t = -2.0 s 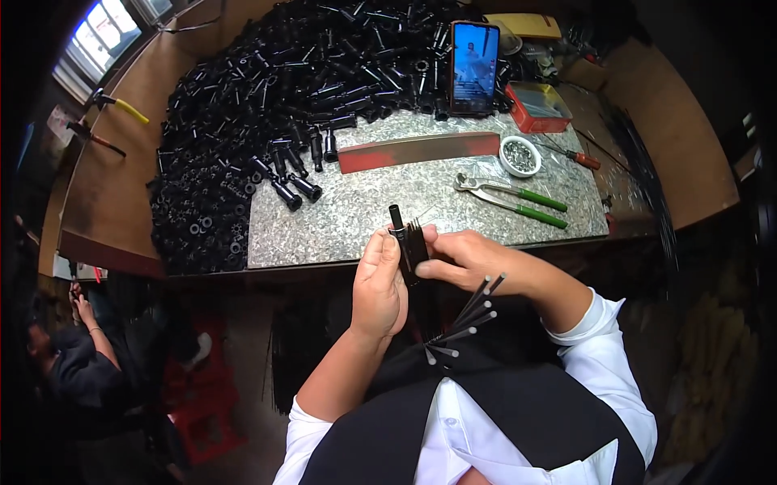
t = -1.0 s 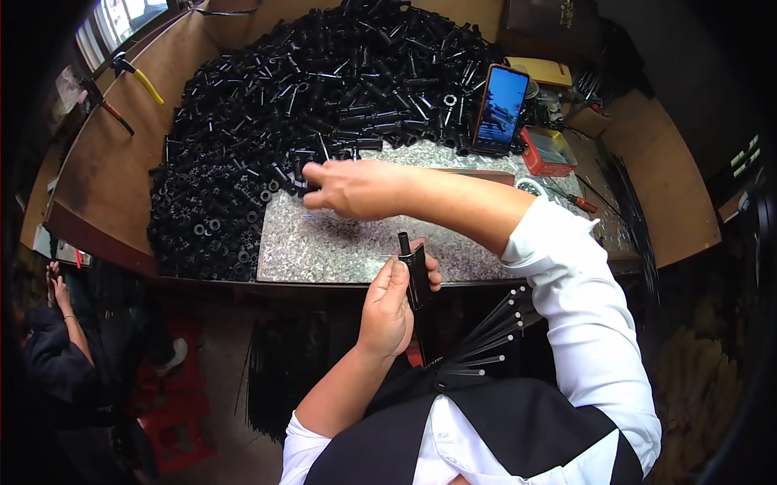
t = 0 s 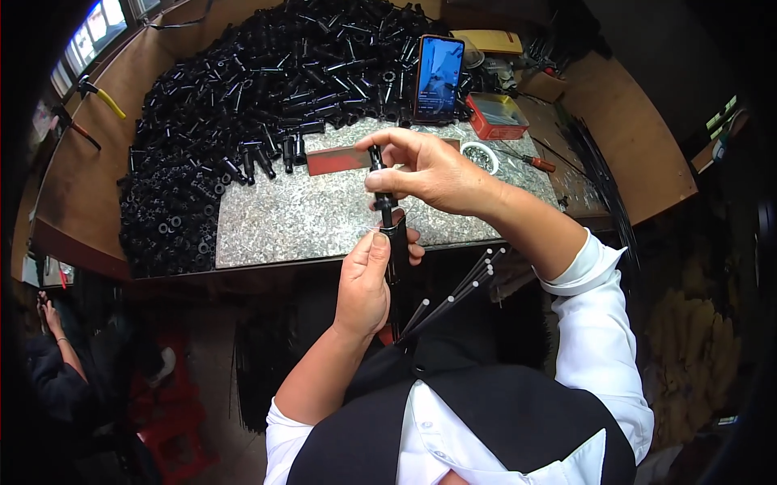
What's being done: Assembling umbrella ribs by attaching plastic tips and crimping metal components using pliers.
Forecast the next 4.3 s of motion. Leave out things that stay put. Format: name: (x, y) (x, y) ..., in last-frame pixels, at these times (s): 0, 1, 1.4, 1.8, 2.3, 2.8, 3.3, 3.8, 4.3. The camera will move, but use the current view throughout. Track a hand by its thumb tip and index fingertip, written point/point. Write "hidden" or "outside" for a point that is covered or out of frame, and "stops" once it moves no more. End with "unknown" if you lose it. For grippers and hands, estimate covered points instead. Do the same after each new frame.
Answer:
black umbrella rib assembly: (398, 281) (396, 290) (384, 273) (389, 271) (368, 276) (345, 277) (342, 275) (328, 278) (324, 277)
black plastic umbrella runner: (379, 176) (382, 193) (369, 200) (366, 198) (329, 194) (310, 202) (312, 216) (296, 217) (294, 215)
left hand: (380, 232)/(405, 220) (375, 230)/(405, 225) (362, 228)/(390, 222) (365, 231)/(392, 225) (335, 234)/(355, 218) (312, 242)/(332, 218) (312, 253)/(341, 218) (302, 250)/(325, 221) (289, 247)/(314, 222)
right hand: (369, 186)/(357, 151) (366, 204)/(371, 171) (381, 240)/(370, 204) (381, 238)/(380, 219) (367, 243)/(387, 218) (353, 257)/(362, 268) (357, 264)/(360, 270) (346, 266)/(348, 270) (339, 261)/(342, 267)

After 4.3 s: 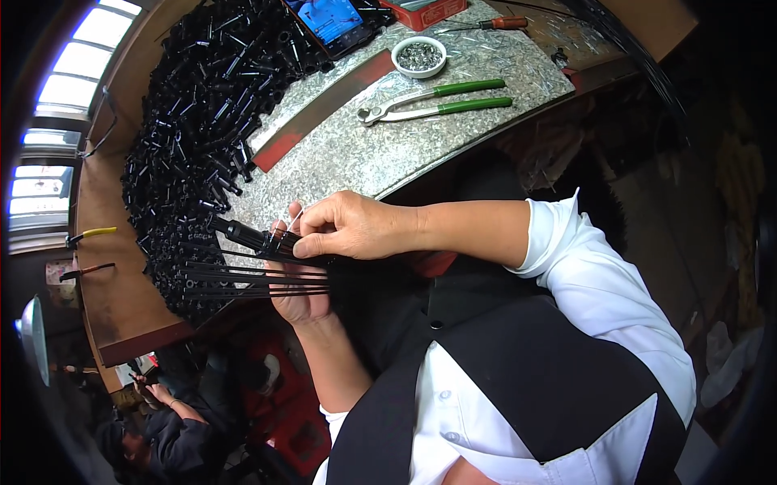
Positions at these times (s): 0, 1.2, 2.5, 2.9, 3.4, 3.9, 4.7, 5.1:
black umbrella rib assembly: (303, 269) (263, 271) (267, 292) (269, 296) (247, 295) (247, 298) (262, 292) (250, 303)
black plastic umbrella runner: (245, 235) (226, 250) (224, 279) (225, 288) (227, 291) (230, 294) (245, 289) (229, 299)
left hand: (264, 258)/(278, 221) (227, 288)/(235, 255) (250, 289)/(235, 274) (252, 304)/(240, 272) (254, 272)/(222, 272) (258, 280)/(236, 275) (279, 271)/(255, 268) (268, 277)/(260, 276)
right hand: (298, 254)/(314, 252) (264, 266)/(285, 256) (275, 289)/(298, 277) (279, 296)/(300, 283) (265, 283)/(280, 273) (275, 288)/(287, 275) (291, 281)/(284, 253) (406, 153)/(407, 128)

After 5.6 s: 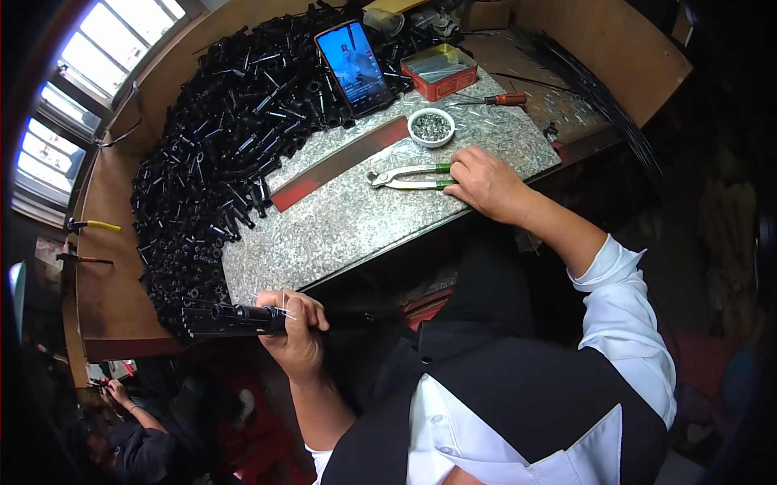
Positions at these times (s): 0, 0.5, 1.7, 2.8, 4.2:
black umbrella rib assembly: (277, 321) (284, 326) (314, 318) (311, 310) (307, 309)
black plastic umbrella runner: (257, 315) (267, 322) (300, 312) (295, 303) (288, 299)
green-handled pliers: (431, 177) (390, 199) (411, 317) (405, 310) (400, 273)
left hand: (297, 297)/(291, 305) (310, 306)/(298, 311) (344, 346)/(335, 297) (346, 342)/(339, 288) (342, 328)/(315, 282)
right hand: (451, 193)/(459, 177) (410, 241)/(426, 223) (448, 350)/(442, 334) (432, 317)/(444, 325) (431, 270)/(429, 243)

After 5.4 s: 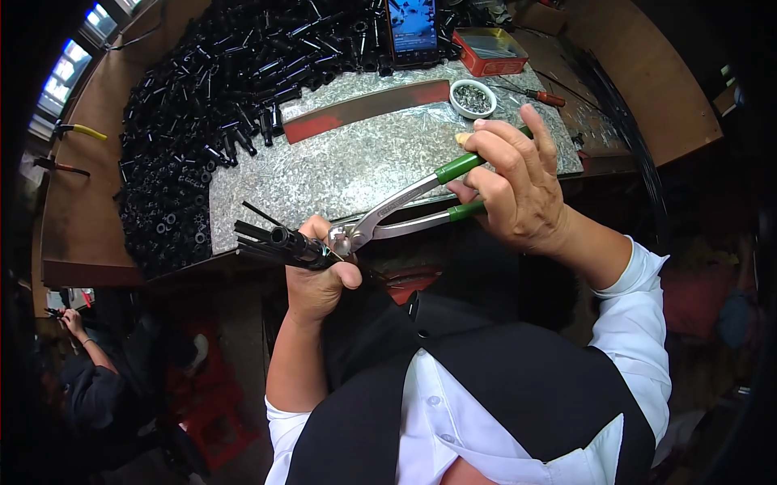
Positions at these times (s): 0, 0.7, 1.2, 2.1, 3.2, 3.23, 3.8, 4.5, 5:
black umbrella rib assembly: (318, 258) (314, 253) (327, 271) (288, 261) (325, 264) (324, 263) (305, 264) (222, 271) (293, 256)
black plastic umbrella runner: (295, 244) (295, 235) (312, 265) hidden (313, 250) (312, 250) (290, 257) (206, 268) (285, 238)
green-handled pliers: (427, 201) (429, 217) (455, 286) (420, 239) (417, 256) (417, 255) (505, 68) (449, 92) (452, 88)
left hand: (353, 277)/(330, 251) (358, 266)/(331, 242) (358, 294)/(357, 245) (340, 268)/(330, 231) (365, 290)/(356, 232) (364, 289)/(355, 231) (345, 261)/(324, 227) (251, 261)/(245, 226) (323, 248)/(311, 223)
right hand: (461, 178)/(481, 171) (463, 223)/(474, 193) (486, 318)/(483, 310) (467, 262)/(463, 232) (430, 269)/(435, 244) (429, 267)/(435, 243) (497, 94)/(498, 101) (479, 101)/(480, 98) (482, 96)/(480, 88)

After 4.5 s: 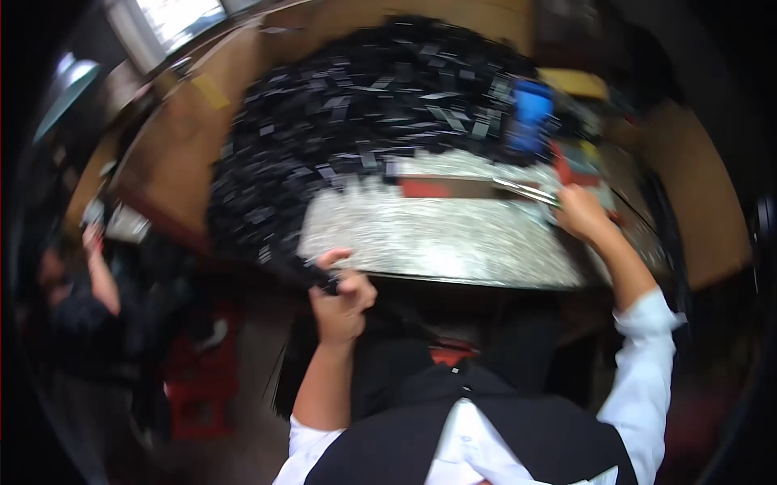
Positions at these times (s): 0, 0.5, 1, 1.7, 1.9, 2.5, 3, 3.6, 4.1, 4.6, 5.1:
black umbrella rib assembly: (321, 280) (386, 292) (445, 309) (432, 312) (411, 307) (395, 310) (424, 312) (424, 311) (409, 311) (398, 320) (366, 317)
black plastic umbrella runner: (306, 272) (386, 276) (455, 294) (438, 297) (407, 297) (387, 300) (430, 297) (432, 298) (410, 300) (386, 309) (353, 308)
green-handled pliers: (540, 194) (546, 192) (501, 241) (484, 262) (458, 266) (458, 271) (492, 276) (479, 279) (470, 282) (440, 297) (463, 321)
left hand: (357, 283)/(352, 251) (421, 296)/(411, 271) (477, 332)/(455, 257) (467, 327)/(451, 274) (451, 326)/(429, 271) (435, 331)/(414, 266) (447, 334)/(426, 258) (446, 336)/(433, 259) (437, 338)/(419, 265) (420, 349)/(410, 267) (388, 350)/(407, 279)
right hand: (562, 209)/(564, 206) (567, 205)/(567, 199) (472, 252)/(473, 253) (461, 270)/(461, 261) (448, 273)/(453, 261) (436, 307)/(436, 299) (447, 310)/(446, 302) (444, 306)/(443, 304) (436, 314)/(434, 301) (421, 322)/(427, 312) (494, 332)/(466, 295)

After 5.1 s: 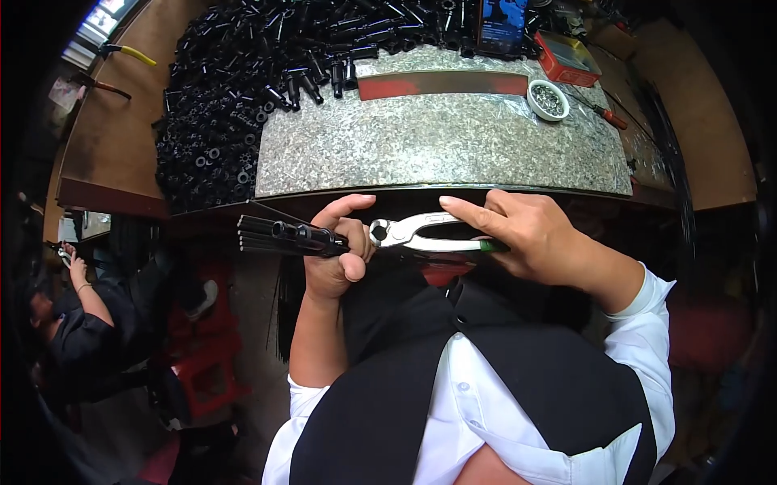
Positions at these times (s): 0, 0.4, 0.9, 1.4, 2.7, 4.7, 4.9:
black umbrella rib assembly: (328, 245) (352, 239) (357, 233) (362, 239) (292, 225) (482, 216) (495, 226)
black plastic umbrella runner: (311, 236) (332, 230) (337, 222) (347, 226) (210, 220) hidden hidden
green-handled pliers: (447, 233) (458, 229) (463, 224) (461, 234) (519, 147) (554, 162) hidden
left hand: (359, 282)/(372, 191) (388, 287)/(401, 199) (401, 269)/(396, 191) (429, 260)/(402, 214) (183, 244)/(242, 170) (519, 152)/(524, 138) (534, 161)/(534, 149)
right hand: (486, 244)/(447, 200) (488, 228)/(450, 196) (486, 228)/(454, 191) (490, 244)/(457, 198) (521, 185)/(517, 140) (466, 269)/(472, 235) (513, 232)/(496, 186)

